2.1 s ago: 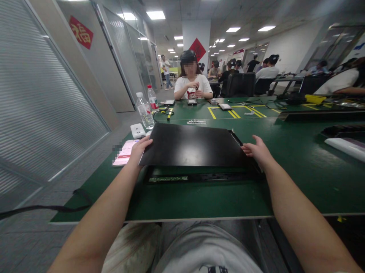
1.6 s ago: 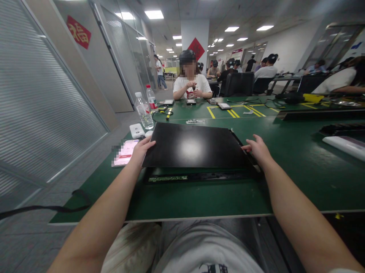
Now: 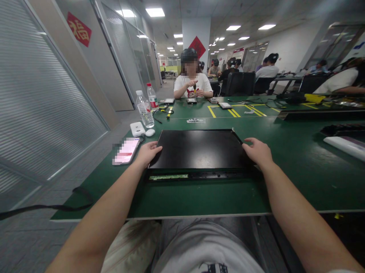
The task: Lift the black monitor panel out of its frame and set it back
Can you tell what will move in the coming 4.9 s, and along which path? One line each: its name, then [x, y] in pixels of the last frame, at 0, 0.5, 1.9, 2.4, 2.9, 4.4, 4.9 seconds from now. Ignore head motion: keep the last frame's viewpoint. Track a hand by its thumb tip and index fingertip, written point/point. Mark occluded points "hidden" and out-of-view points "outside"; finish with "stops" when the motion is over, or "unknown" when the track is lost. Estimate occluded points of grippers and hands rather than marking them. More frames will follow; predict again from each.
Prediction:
left hand: [164, 149]/[161, 143] [164, 149]/[160, 144] [164, 148]/[161, 143] [163, 151]/[160, 149] [165, 152]/[163, 146] [157, 146]/[159, 143] [159, 147]/[156, 141]

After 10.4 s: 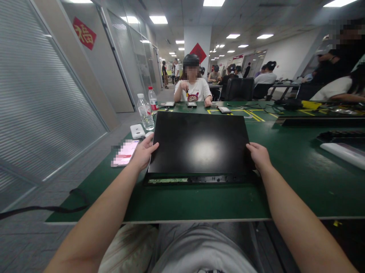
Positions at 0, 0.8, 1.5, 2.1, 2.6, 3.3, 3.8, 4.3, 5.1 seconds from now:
left hand: [162, 144]/[159, 132] [164, 146]/[160, 135] [167, 152]/[163, 135] stops

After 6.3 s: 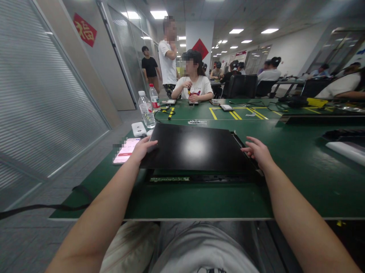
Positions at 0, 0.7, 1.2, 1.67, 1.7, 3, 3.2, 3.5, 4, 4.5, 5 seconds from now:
left hand: [158, 142]/[158, 137] [162, 145]/[160, 140] [163, 150]/[162, 140] [165, 151]/[164, 142] [165, 151]/[164, 143] stops
right hand: [244, 143]/[244, 138] [246, 142]/[247, 142] [248, 142]/[249, 141] [248, 143]/[250, 142] [248, 143]/[251, 142] [250, 148]/[247, 147] [249, 149]/[247, 148] stops

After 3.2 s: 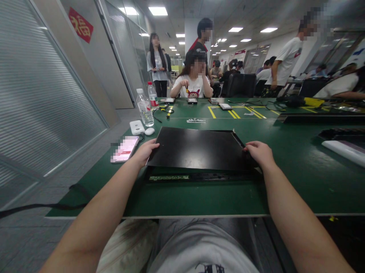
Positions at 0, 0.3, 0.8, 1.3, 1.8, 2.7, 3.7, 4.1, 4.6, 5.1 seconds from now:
left hand: [162, 147]/[164, 139] [161, 148]/[165, 140] [163, 148]/[164, 140] [164, 148]/[165, 138] [162, 149]/[165, 140] [163, 150]/[164, 140] [166, 150]/[162, 147] [165, 152]/[162, 150] [165, 153]/[161, 150] [167, 157]/[164, 143]

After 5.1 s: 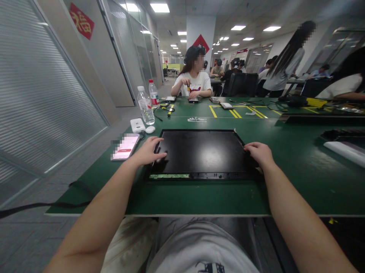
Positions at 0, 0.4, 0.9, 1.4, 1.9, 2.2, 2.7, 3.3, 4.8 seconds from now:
left hand: [167, 155]/[165, 141] [164, 171]/[168, 149] [162, 172]/[170, 150] [160, 171]/[170, 150] [165, 158]/[166, 148] [158, 150]/[165, 146] [156, 150]/[166, 146] [155, 152]/[165, 147] [156, 151]/[162, 148]

